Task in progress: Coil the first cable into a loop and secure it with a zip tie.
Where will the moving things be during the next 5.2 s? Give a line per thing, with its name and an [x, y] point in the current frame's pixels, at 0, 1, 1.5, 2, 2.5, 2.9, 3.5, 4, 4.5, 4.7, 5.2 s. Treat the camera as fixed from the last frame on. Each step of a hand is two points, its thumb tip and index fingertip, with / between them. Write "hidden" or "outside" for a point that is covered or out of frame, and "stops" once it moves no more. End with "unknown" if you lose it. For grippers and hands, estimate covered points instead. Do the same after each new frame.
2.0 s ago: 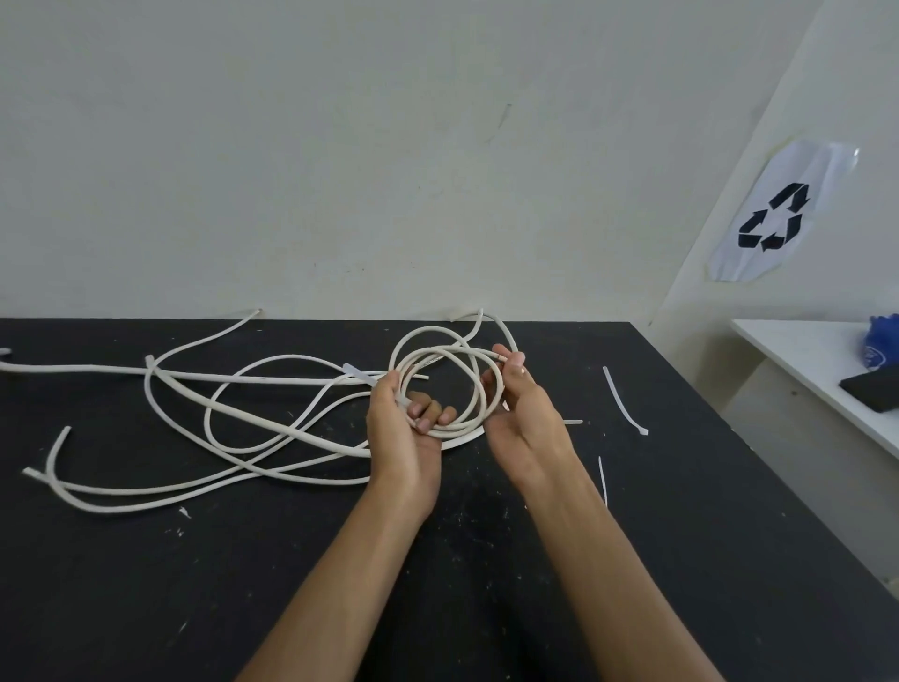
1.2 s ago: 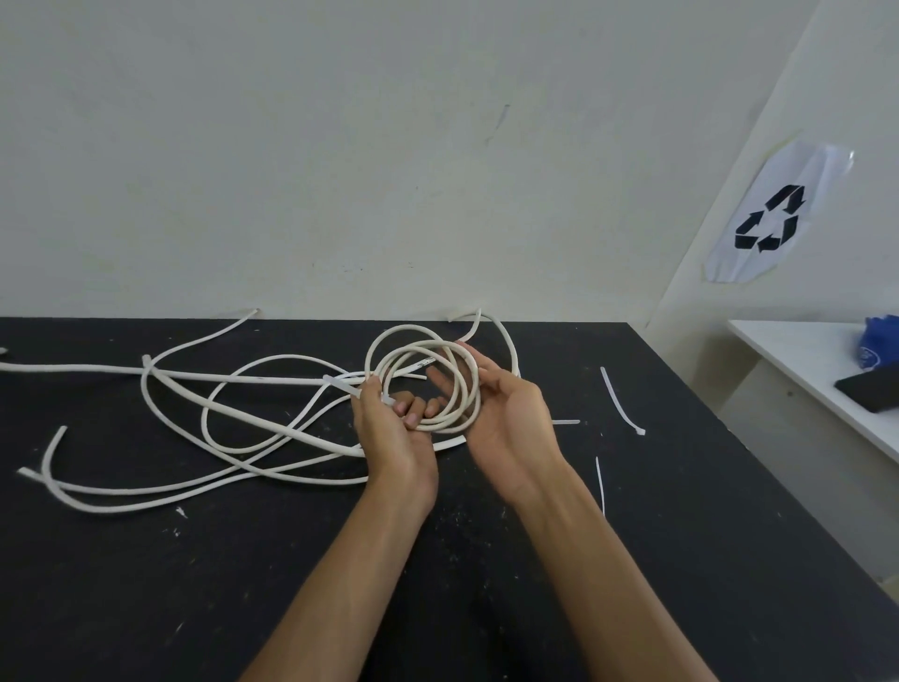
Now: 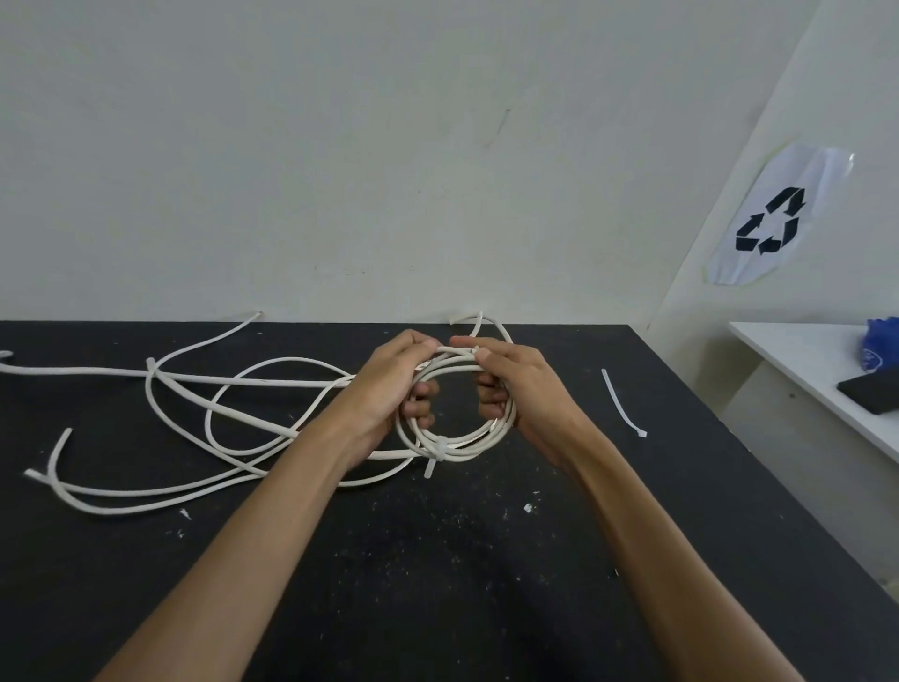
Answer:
coiled white cable with zip tie: [454, 404] [438, 392] [439, 405] [438, 413] [423, 369] [423, 368] [407, 383] [429, 416] [438, 423] [445, 419] [457, 412]
left hand: [436, 345]/[445, 357] [414, 339]/[424, 346] [434, 350]/[444, 361] [451, 348]/[454, 371] [392, 322]/[397, 334] [393, 319]/[401, 328] [393, 329]/[404, 337] [432, 355]/[440, 370] [446, 365]/[442, 379] [444, 358]/[436, 379] [437, 357]/[444, 370]
right hand: [479, 356]/[453, 346] [498, 358]/[491, 358] [476, 359]/[471, 358] [461, 366]/[452, 367] [431, 424]/[417, 421] [408, 432]/[403, 424] [472, 408]/[456, 421] [478, 375]/[466, 385] [468, 364]/[454, 374] [463, 357]/[449, 368] [474, 351]/[455, 357]

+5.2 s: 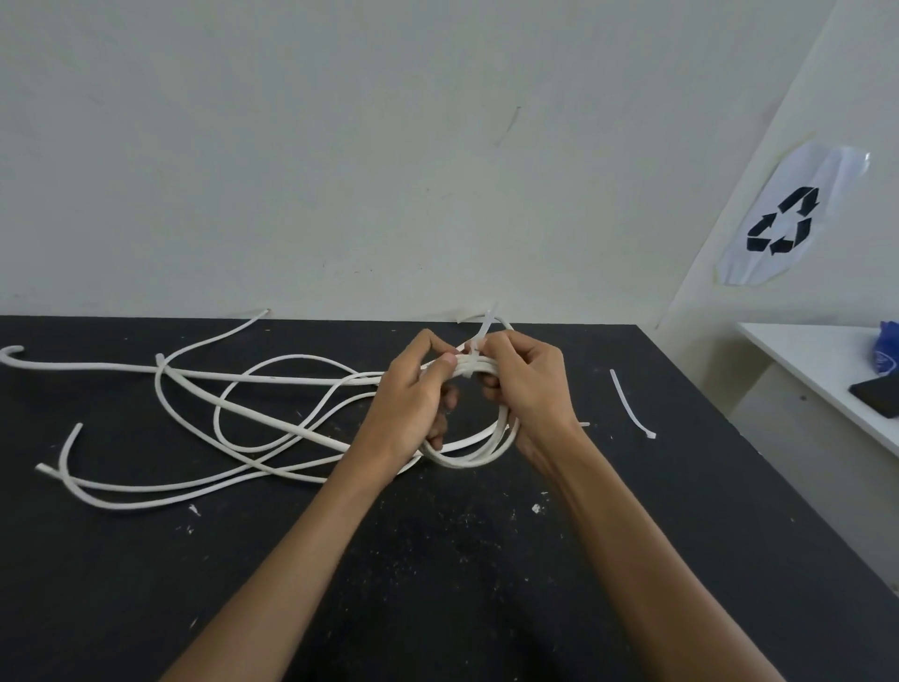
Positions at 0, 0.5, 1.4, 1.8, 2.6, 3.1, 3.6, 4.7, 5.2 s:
coiled white cable with zip tie: [466, 412] [459, 414] [457, 408] [453, 409] [453, 409] [452, 411] [446, 410] [453, 417] [448, 437]
left hand: [447, 356]/[453, 369] [447, 349]/[454, 365] [454, 345]/[451, 353] [439, 350]/[449, 357] [449, 345]/[446, 352] [437, 352]/[446, 354] [460, 347]/[451, 350] [456, 359]/[467, 367] [440, 371]/[450, 379]
right hand: [484, 350]/[465, 356] [477, 344]/[460, 355] [475, 347]/[461, 358] [462, 350]/[452, 360] [466, 338]/[454, 350] [474, 342]/[461, 353] [471, 347]/[459, 356] [482, 310]/[481, 321] [467, 321]/[459, 332]

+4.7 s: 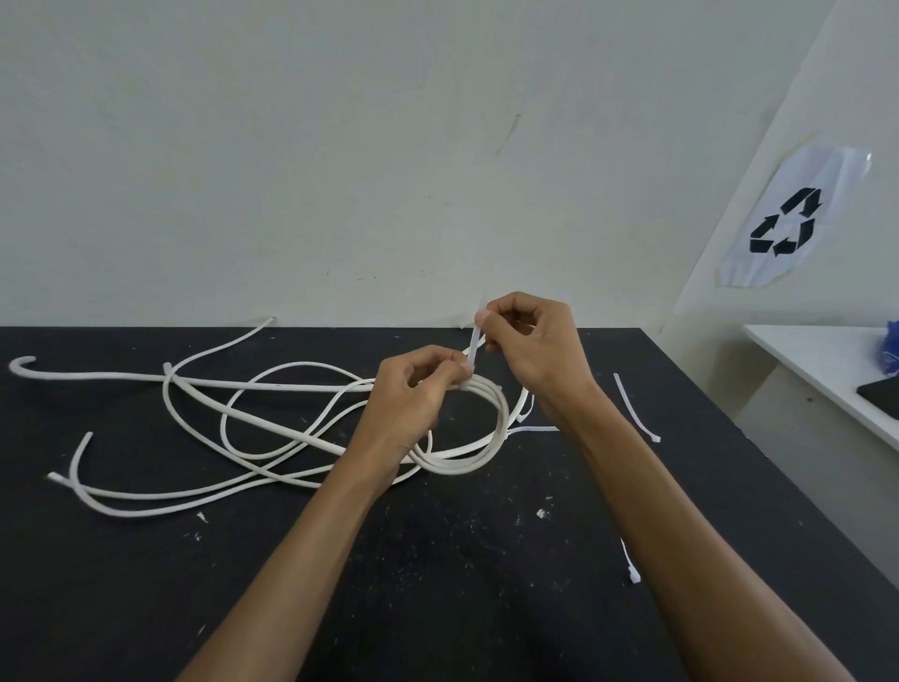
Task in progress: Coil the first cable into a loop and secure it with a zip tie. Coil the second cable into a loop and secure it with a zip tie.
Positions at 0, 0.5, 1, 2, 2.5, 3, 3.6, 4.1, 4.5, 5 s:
coiled white cable with zip tie: [457, 423] [451, 443] [400, 416] [378, 350] [372, 354] stops
long thin white cable: [333, 420] [333, 420] [333, 420] [333, 420] [333, 420] [312, 414] [277, 360] [287, 351] [292, 351] [336, 395]
left hand: [459, 365]/[469, 373] [443, 378]/[453, 385] [375, 358]/[384, 366] [346, 399]/[350, 377] [325, 416]/[335, 393] [296, 419]/[309, 429] [238, 374]/[268, 372] [299, 356]/[316, 371] [252, 383]/[265, 386] [357, 379]/[352, 392]
right hand: [484, 316]/[482, 327] [469, 328]/[461, 339] [420, 382]/[409, 373] [395, 349]/[399, 327] [384, 395]/[375, 371] [346, 424]/[337, 402] [373, 380]/[363, 402] [405, 342]/[387, 360] [462, 332]/[434, 338] [377, 375]/[364, 407]

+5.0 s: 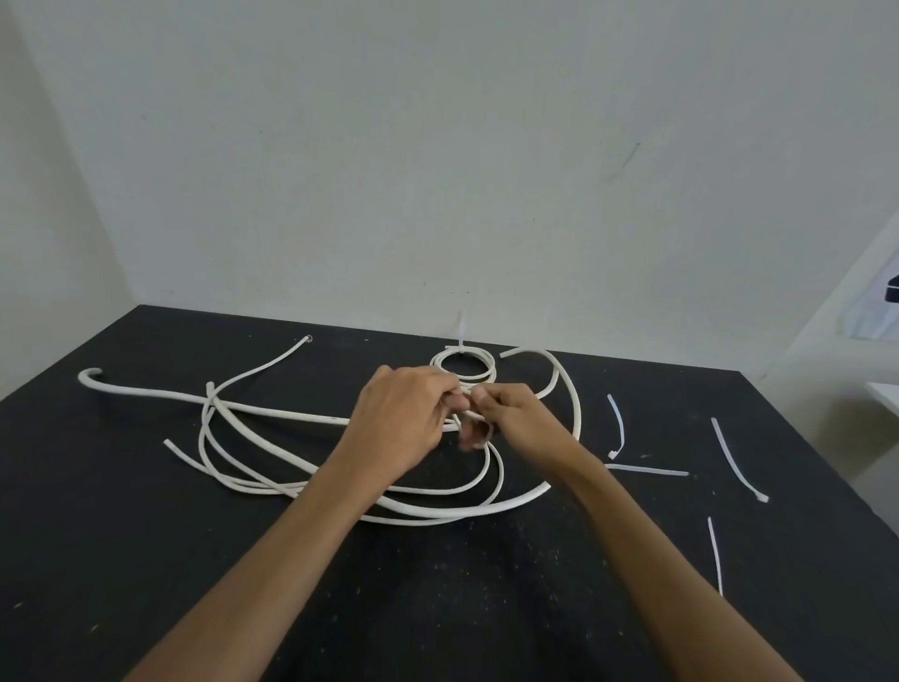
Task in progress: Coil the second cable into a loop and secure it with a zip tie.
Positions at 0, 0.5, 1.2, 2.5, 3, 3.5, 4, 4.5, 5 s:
long thin white cable: [458, 408] [449, 400] [479, 420] [467, 386] [476, 386] [477, 428] [463, 420] [449, 410] [472, 410]
left hand: [462, 393]/[456, 404] [392, 403]/[400, 407] [456, 405]/[452, 407] [402, 336]/[417, 349] [433, 352]/[433, 337] [434, 392]/[439, 403] [453, 336]/[462, 349] [399, 354]/[419, 326] [400, 363]/[421, 344]
right hand: [476, 390]/[462, 419] [520, 382]/[498, 401] [506, 397]/[473, 399] [538, 377]/[541, 383] [545, 379]/[549, 384] [529, 380]/[506, 393] [509, 393]/[494, 402] [502, 415]/[489, 425] [542, 396]/[529, 409]

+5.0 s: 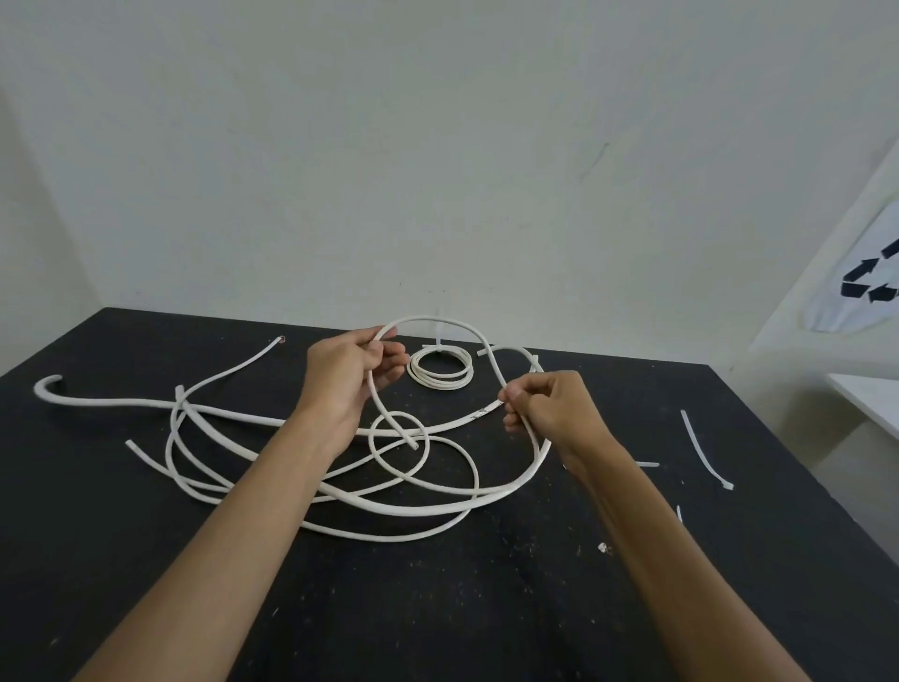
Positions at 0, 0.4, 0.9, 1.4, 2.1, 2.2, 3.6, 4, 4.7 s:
long thin white cable: [447, 408] [441, 407] [467, 402] [472, 402] [472, 419] [474, 424] [487, 441] [492, 433] [489, 429]
left hand: [374, 362]/[394, 342] [396, 361]/[404, 340] [448, 380]/[449, 377] [450, 393]/[457, 414] [433, 319]/[454, 334] [465, 353]/[469, 362] [467, 337]/[494, 355] [483, 360]/[503, 388] [472, 343]/[468, 387]
right hand: [515, 392]/[503, 405] [482, 387]/[469, 380] [517, 337]/[498, 352] [537, 331]/[535, 359] [525, 358]/[514, 372] [514, 353]/[505, 370] [485, 386]/[484, 391] [486, 366]/[525, 363] [521, 332]/[531, 381]

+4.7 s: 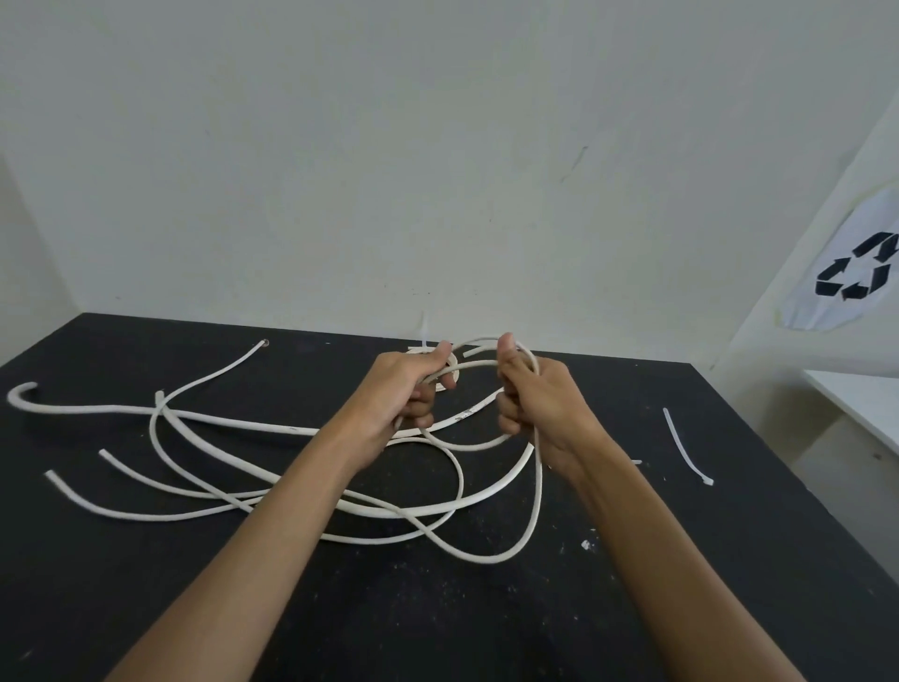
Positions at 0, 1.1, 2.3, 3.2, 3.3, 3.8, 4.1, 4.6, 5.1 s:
long thin white cable: [471, 429] [476, 437] [539, 389] [487, 410] [487, 404] [501, 388] [490, 412] [498, 417] [511, 417]
left hand: [453, 345]/[450, 387] [437, 359]/[431, 391] [470, 425]/[464, 457] [449, 348]/[465, 363] [451, 362]/[465, 371] [392, 384]/[411, 368] [473, 406]/[477, 397] [496, 419]/[495, 418] [432, 384]/[401, 417]
right hand: [500, 333]/[512, 381] [492, 354]/[499, 386] [612, 317]/[601, 339] [537, 361]/[524, 387] [544, 360]/[528, 382] [600, 368]/[580, 378] [525, 380]/[511, 392] [522, 387]/[514, 390] [543, 367]/[548, 396]

